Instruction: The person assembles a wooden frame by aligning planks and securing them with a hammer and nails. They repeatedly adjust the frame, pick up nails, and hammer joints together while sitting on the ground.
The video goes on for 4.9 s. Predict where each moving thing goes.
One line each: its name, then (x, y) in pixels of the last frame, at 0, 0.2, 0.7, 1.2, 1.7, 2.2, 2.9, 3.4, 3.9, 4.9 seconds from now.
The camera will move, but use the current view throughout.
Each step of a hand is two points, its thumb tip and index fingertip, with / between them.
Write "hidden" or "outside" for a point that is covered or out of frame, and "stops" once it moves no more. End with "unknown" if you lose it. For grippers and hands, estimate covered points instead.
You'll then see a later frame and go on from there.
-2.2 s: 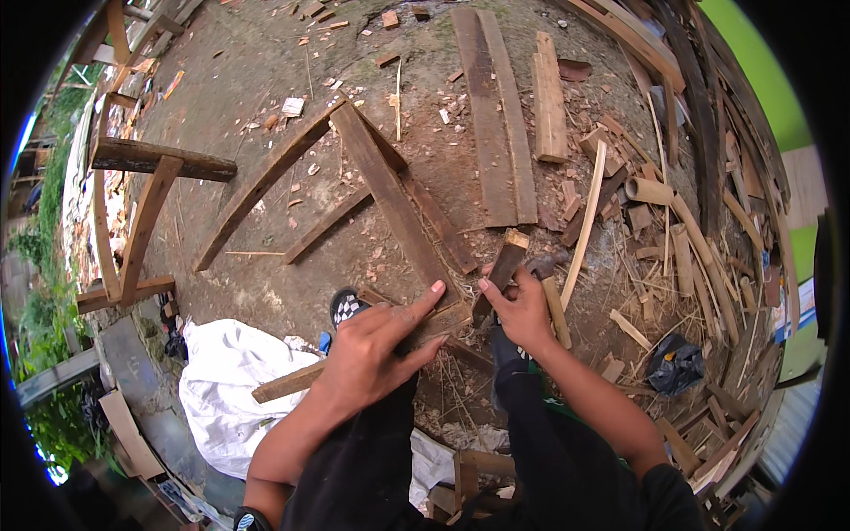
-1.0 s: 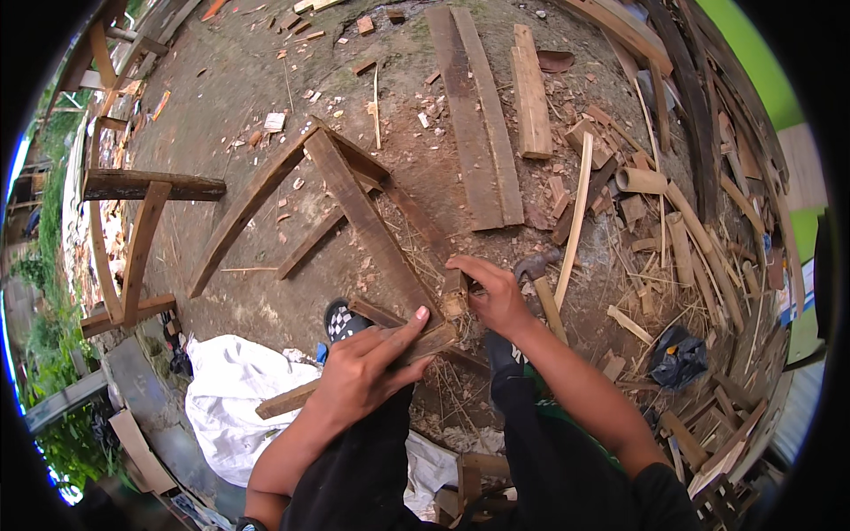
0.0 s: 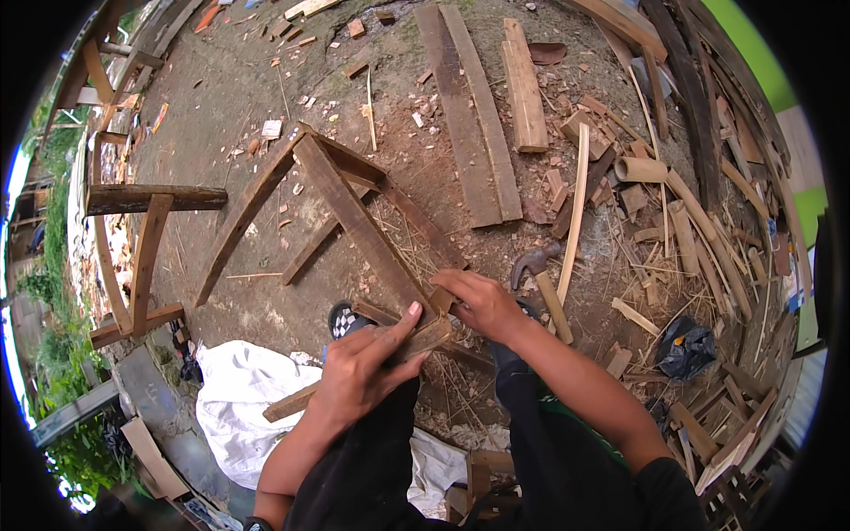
wooden chair-like frame: (360, 223) (362, 222) (361, 217) (362, 209) (304, 179) (302, 138) (354, 172) (357, 171) (361, 166) (363, 166)
short wooden plank: (442, 299) (448, 293) (453, 290) (462, 287) (419, 260) (432, 177) (466, 223) hidden hidden hidden
left hand: (419, 361)/(418, 305) (422, 359)/(423, 302) (424, 353)/(423, 293) (428, 348)/(434, 282) (351, 288)/(357, 212) (336, 234)/(341, 174) (395, 286)/(407, 241) (402, 290)/(410, 239) (403, 274)/(414, 220) (408, 280)/(416, 231)
right hand: (454, 306)/(438, 276) (456, 301)/(440, 271) (460, 296)/(443, 267) (468, 292)/(449, 261) (419, 231)/(393, 196) (426, 183)/(418, 155) (471, 235)/(451, 212) (454, 249)/(441, 217) stops

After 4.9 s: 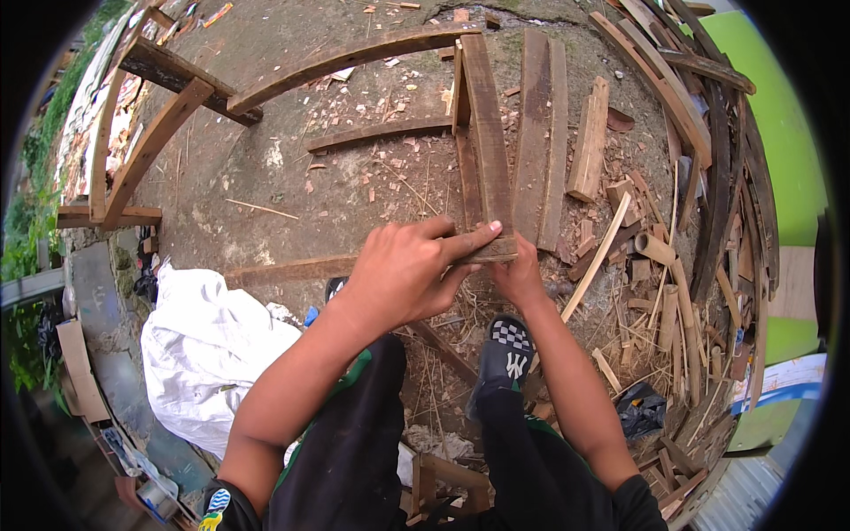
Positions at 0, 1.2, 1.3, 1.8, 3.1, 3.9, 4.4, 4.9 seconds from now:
wooden chair-like frame: (475, 146) (476, 152) (478, 151) (476, 145) (452, 153) stops

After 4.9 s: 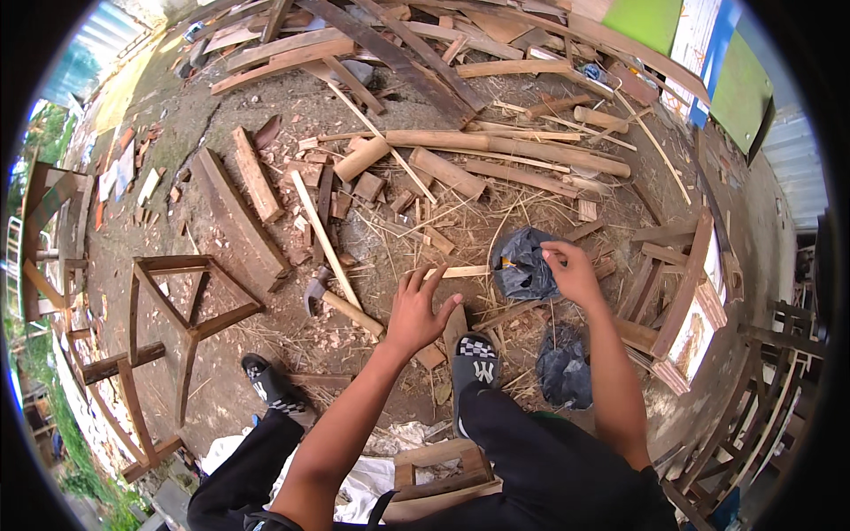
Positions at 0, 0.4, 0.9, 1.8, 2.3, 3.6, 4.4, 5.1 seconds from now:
small metal nails: hidden hidden hidden hidden (502, 266) hidden (516, 273) (405, 287)
left hand: (458, 298)/(444, 265) (512, 312)/(517, 291) (502, 300)/(502, 284) (497, 313)/(498, 295) (468, 308)/(469, 294) (492, 300)/(499, 284) (463, 316)/(466, 299) (395, 297)/(397, 293)
right hand: (546, 251)/(543, 246) (537, 261)/(526, 249) (537, 281)/(535, 269) (523, 279)/(530, 277) (507, 262)/(506, 247) (511, 285)/(510, 282) (515, 271)/(518, 266) (411, 284)/(410, 271)

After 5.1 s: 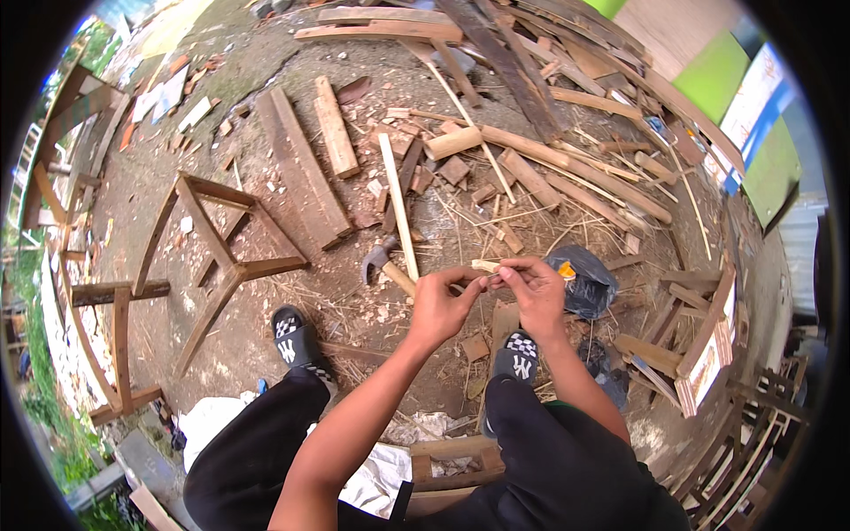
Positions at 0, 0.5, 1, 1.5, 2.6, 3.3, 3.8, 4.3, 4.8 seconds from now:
black plastic bag of nails: (582, 281) (582, 281) (582, 281) (569, 280) (567, 272) (563, 271) (569, 274) stops
small metal nails: (494, 272) (523, 282) (513, 266) hidden hidden hidden (574, 280) (407, 216) hidden
left hand: (484, 279)/(483, 277) (462, 301)/(460, 297) (332, 299)/(334, 293) (508, 327)/(510, 319) (542, 281)/(540, 277) (537, 284)/(540, 281) (520, 288)/(525, 279) (251, 253)/(254, 232) (259, 297)/(239, 241)
right hand: (501, 270)/(501, 258) (535, 266)/(536, 261) (515, 263)/(521, 255) (580, 274)/(576, 270) (575, 285)/(573, 283) (571, 288)/(572, 281) (570, 279)/(574, 274) (422, 220)/(408, 207) (323, 239)/(324, 231)

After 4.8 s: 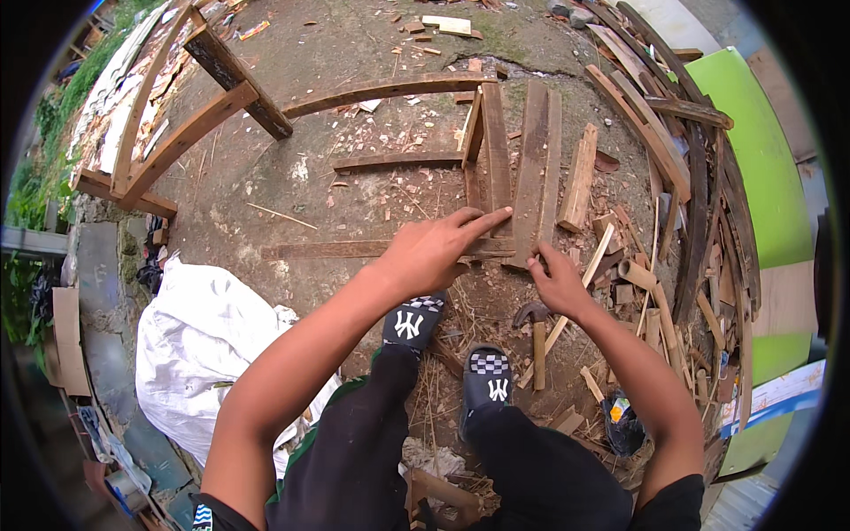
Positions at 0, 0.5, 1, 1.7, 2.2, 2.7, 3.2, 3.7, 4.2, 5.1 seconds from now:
short wooden plank: (515, 265) hidden hidden (490, 278) (495, 282) (495, 285) hidden hidden hidden (495, 265)
left hand: (457, 268)/(509, 210) (453, 273)/(498, 225) (444, 266)/(501, 219) (453, 260)/(504, 218) (454, 257)/(505, 216) (456, 259)/(507, 217) (456, 257)/(504, 218) (453, 261)/(503, 220) (444, 266)/(502, 218) (433, 263)/(490, 220)
right hand: (531, 265)/(533, 258) (472, 273)/(468, 253) (479, 262)/(472, 248) (476, 263)/(480, 236) (494, 281)/(487, 262) (492, 281)/(485, 265) (491, 279)/(483, 262) (483, 266)/(475, 248) stops

